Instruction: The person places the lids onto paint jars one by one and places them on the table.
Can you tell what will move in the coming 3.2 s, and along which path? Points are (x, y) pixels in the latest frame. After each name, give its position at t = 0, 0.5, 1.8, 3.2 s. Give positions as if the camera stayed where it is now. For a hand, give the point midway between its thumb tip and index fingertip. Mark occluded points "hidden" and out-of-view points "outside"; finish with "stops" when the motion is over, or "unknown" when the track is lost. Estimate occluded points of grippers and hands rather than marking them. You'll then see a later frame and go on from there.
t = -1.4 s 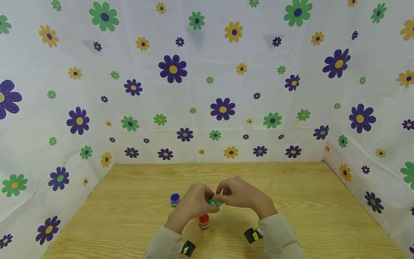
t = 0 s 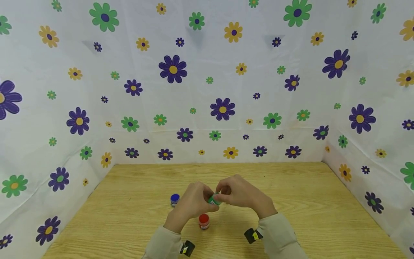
small green paint jar: (213, 201) (214, 201) (215, 203) (219, 208)
right hand: (208, 193) (209, 196) (211, 193) (221, 185)

